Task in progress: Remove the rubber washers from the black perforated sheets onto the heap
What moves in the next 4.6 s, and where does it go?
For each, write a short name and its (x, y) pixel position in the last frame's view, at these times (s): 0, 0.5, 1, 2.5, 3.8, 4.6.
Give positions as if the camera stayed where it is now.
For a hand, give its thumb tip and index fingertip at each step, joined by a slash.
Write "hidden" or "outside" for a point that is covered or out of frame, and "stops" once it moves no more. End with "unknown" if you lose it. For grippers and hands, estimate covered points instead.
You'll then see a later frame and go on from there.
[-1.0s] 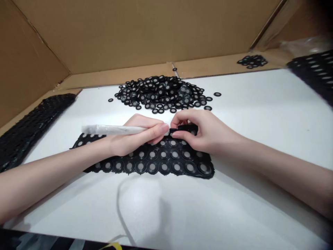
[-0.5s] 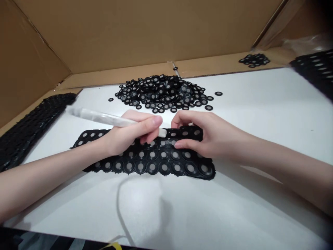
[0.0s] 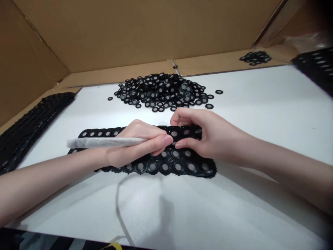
white wrapped pen-shaped tool: (120, 142) (118, 139) (121, 141) (115, 161) (106, 170) (120, 172)
left hand: (170, 136)/(151, 157) (170, 133)/(151, 156) (172, 136)/(152, 158) (179, 154)/(159, 179) (180, 167)/(156, 191) (186, 176)/(159, 197)
right hand: (181, 142)/(177, 131) (183, 143)/(178, 132) (183, 144)/(178, 133) (187, 156)/(186, 136) (186, 172)/(183, 148) (187, 174)/(190, 153)

